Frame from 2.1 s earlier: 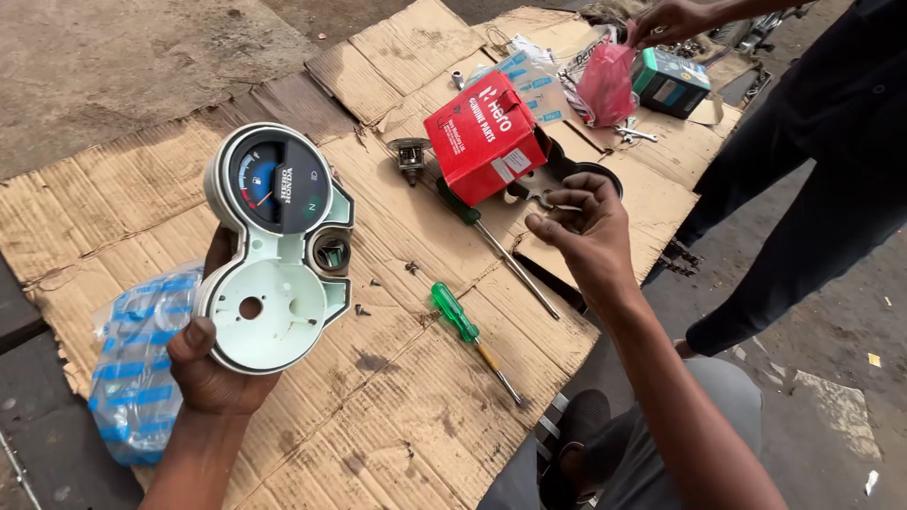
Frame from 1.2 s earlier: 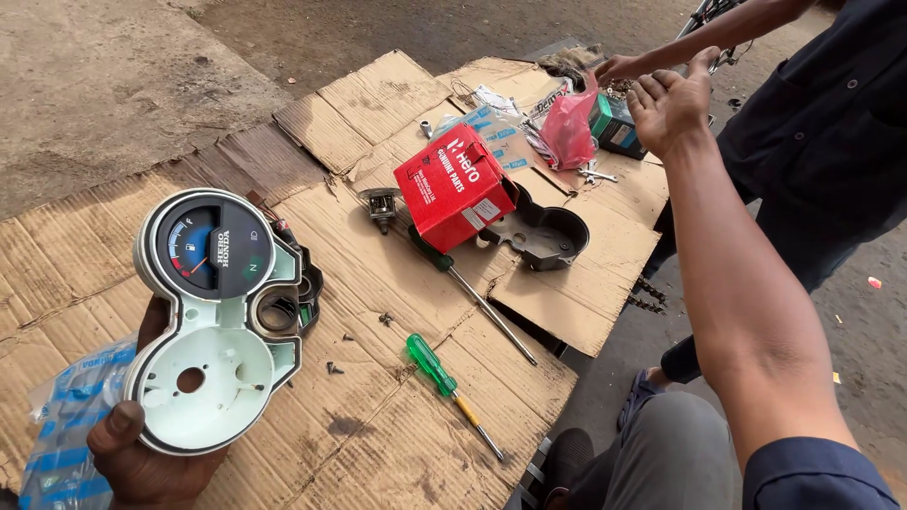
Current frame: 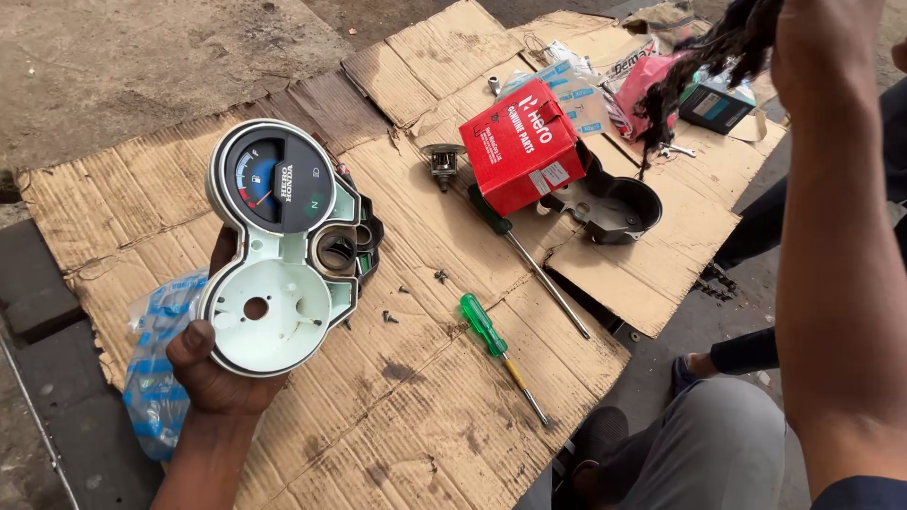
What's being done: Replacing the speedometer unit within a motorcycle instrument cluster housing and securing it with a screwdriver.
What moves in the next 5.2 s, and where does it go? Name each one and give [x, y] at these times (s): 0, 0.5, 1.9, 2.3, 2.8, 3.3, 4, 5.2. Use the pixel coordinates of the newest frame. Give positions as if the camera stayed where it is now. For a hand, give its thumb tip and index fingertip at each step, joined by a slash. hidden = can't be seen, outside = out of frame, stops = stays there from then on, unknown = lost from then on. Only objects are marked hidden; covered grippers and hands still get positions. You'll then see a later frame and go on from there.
white instrument cluster housing with fuel gauge: [279, 249] [254, 233] [316, 237] [315, 233] [310, 238] [314, 238] [361, 290] [354, 333]
dark dirty rag: [716, 50] [538, 255] [404, 265] [508, 216] [552, 190] [560, 215] [555, 308] [527, 276]
small metal coil spring: hidden hidden [386, 329] [436, 306] [484, 285] [521, 268] [524, 322] [544, 246]
left hand: [200, 320]/[244, 219] [163, 300]/[233, 245] [221, 319]/[277, 204] [242, 312]/[283, 201] [239, 310]/[275, 202] [241, 310]/[278, 202] [284, 332]/[334, 251] [515, 255]/[511, 274]
right hand: [767, 11]/outside [545, 247]/[550, 189] [394, 268]/[382, 258] [528, 203]/[506, 194] [580, 177]/[558, 158] [590, 172]/[565, 182] [571, 250]/[562, 261] [543, 245]/[527, 241]

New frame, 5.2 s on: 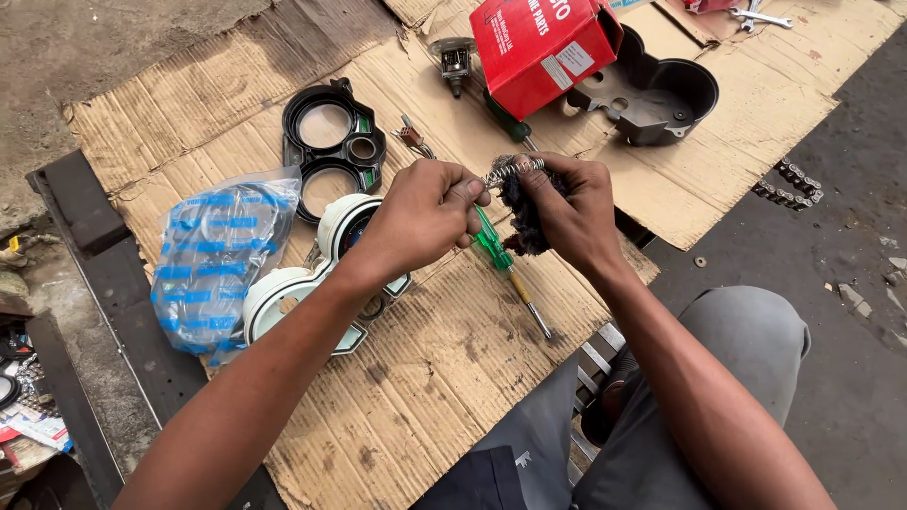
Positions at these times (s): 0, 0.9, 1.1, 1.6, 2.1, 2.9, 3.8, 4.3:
white instrument cluster housing with fuel gauge: [326, 276] [326, 276] [326, 276] [326, 276] [326, 276] [351, 286] stops
dark dirty rag: [527, 205] [525, 224] [481, 313] [603, 218] [601, 195] [386, 325] [421, 310] [409, 332]
small metal coil spring: [513, 170] [502, 150] [359, 97] [545, 149] stops
left hand: [481, 184]/[484, 206] [477, 147]/[496, 135] [344, 35]/[362, 36] [492, 93]/[474, 75] [354, 333]/[292, 177] [350, 380]/[316, 244] [354, 370]/[320, 247] [357, 379]/[324, 237]
right hand: [522, 169]/[507, 165] [510, 185]/[509, 190] [464, 277]/[464, 285] [587, 175]/[589, 196] [615, 168]/[603, 158] [378, 342]/[365, 299] [403, 306]/[435, 271] [432, 345]/[401, 284]

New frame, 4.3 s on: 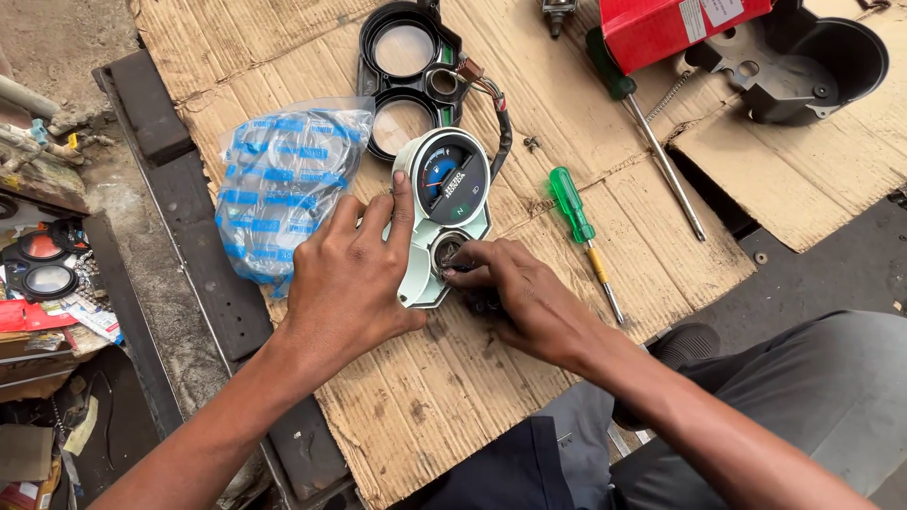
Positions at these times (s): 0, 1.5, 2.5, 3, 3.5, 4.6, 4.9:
dark dirty rag: [479, 286] [481, 279] [452, 265] [499, 275] [507, 253] [439, 274] [477, 276]
left hand: [416, 326]/[401, 171] [413, 318]/[396, 167] [408, 317]/[387, 170] [411, 320]/[384, 173] [405, 316]/[375, 163] [414, 315]/[391, 171] [416, 321]/[389, 173]
right hand: [498, 303]/[479, 233] [485, 262]/[496, 240] [449, 244]/[460, 235] [525, 267]/[488, 237] [536, 266]/[506, 234] [457, 279]/[428, 238] [480, 273]/[457, 263]

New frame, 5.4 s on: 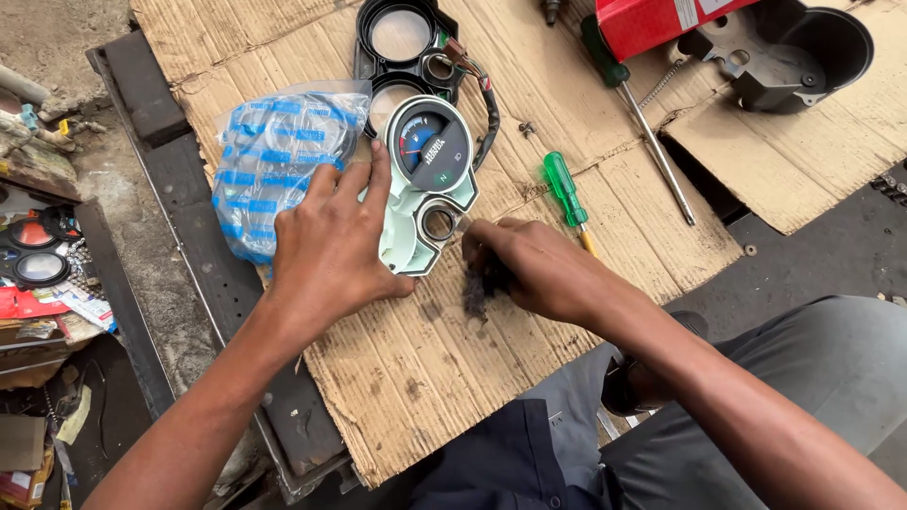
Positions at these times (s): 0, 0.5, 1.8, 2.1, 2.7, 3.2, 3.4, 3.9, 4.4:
white instrument cluster housing with fuel gauge: [410, 194] [411, 201] [413, 199] [395, 204] [349, 195] stops
dark dirty rag: [482, 280] [444, 243] [453, 242] [568, 278] [625, 131] stops
left hand: [403, 289]/[375, 146] [399, 304]/[384, 154] [396, 303]/[381, 158] [384, 299]/[363, 149] [699, 426]/[764, 332] [885, 354]/outside [819, 433]/[901, 332] [763, 350]/[844, 175] [410, 270]/[279, 186]
right hand: [508, 293]/[471, 262] [461, 264]/[450, 221] [458, 240]/[467, 220] [564, 242]/[574, 249] [748, 243]/[687, 206] [810, 322]/[767, 254] outside/[870, 267] outside/[732, 167] [508, 37]/[553, 21]

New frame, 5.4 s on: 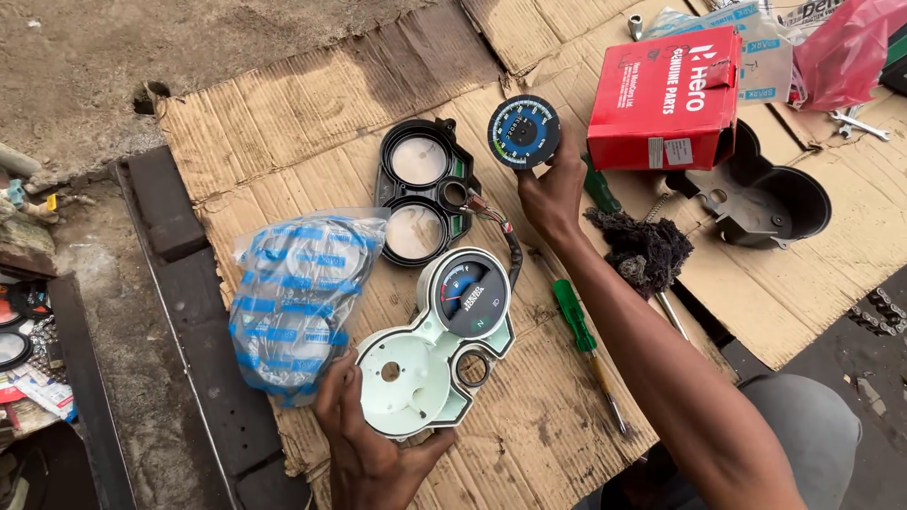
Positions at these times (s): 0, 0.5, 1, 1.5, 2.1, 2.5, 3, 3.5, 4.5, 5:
old speedometer unit with blue-black dial: [523, 133] [551, 163] stops
red Hero parts box: [663, 102] [659, 116] [645, 104] [433, 184] [478, 230] [282, 189] [360, 195] [382, 200] stops
translucent white plastic bag: hidden hidden hidden [503, 191] [562, 189] [599, 188] [563, 194] [518, 216] [592, 124] [617, 72]
new speedometer with white dial and orange needle: hidden hidden hidden hidden hidden [581, 225] [568, 245] [491, 291] [675, 272] [749, 212]
brown cardboard packing insert: hidden hidden hidden hidden hidden [594, 172] [546, 183] [499, 206] [630, 175] [678, 167]
left hand: [452, 431]/[355, 364] [445, 460]/[400, 434] [646, 323]/[535, 174] [449, 228]/[432, 183] [504, 275]/[466, 204] [304, 213]/[263, 180] [338, 198]/[259, 179] [422, 240]/[442, 235] [729, 100]/[685, 138] outside
right hand: [514, 154]/[538, 119] [708, 107]/[774, 105] [695, 173]/[754, 127] [622, 214]/[582, 198] [556, 298]/[555, 243] [714, 229]/[686, 195] [717, 257]/[655, 204] [670, 256]/[646, 213] [646, 250]/[650, 227] [829, 258]/[728, 174]

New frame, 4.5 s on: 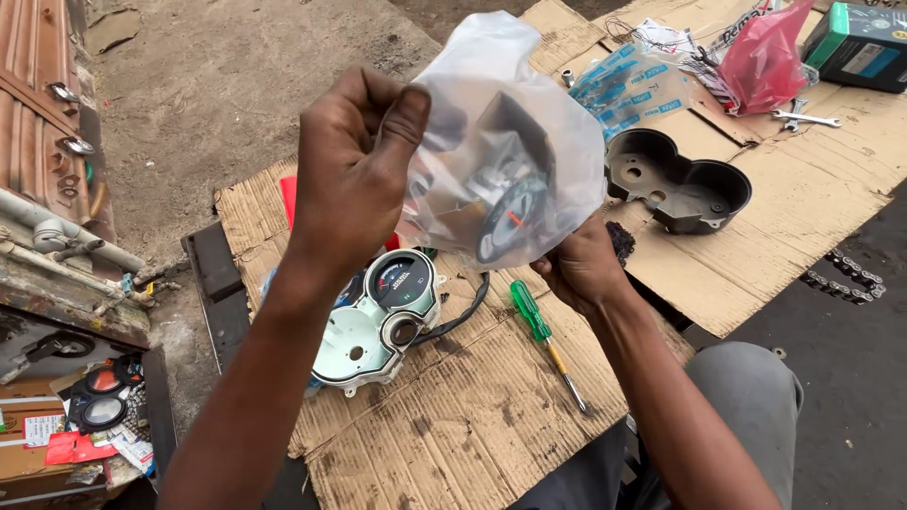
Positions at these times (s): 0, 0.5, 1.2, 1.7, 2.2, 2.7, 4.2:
translucent white plastic bag: [503, 142] [498, 99] [426, 96] [483, 109] stops
new speedometer with white dial and orange needle: [512, 217] [579, 171] [569, 191] [531, 175] [469, 158] [453, 213] [419, 247]
brown cardboard packing insert: [496, 163] [540, 154] [542, 168] [540, 154] [562, 133] [531, 149] [531, 149]
left hand: [407, 83]/[409, 109] outside [527, 233]/[545, 102] [549, 224]/[515, 103] [495, 198]/[410, 103] [506, 240]/[376, 207] [477, 260]/[339, 242]
right hand: [533, 220]/[533, 202] [628, 190]/[570, 150] [615, 184]/[596, 165] [599, 174]/[566, 156] [581, 183]/[601, 148] [525, 213]/[519, 163] [472, 248]/[483, 209]

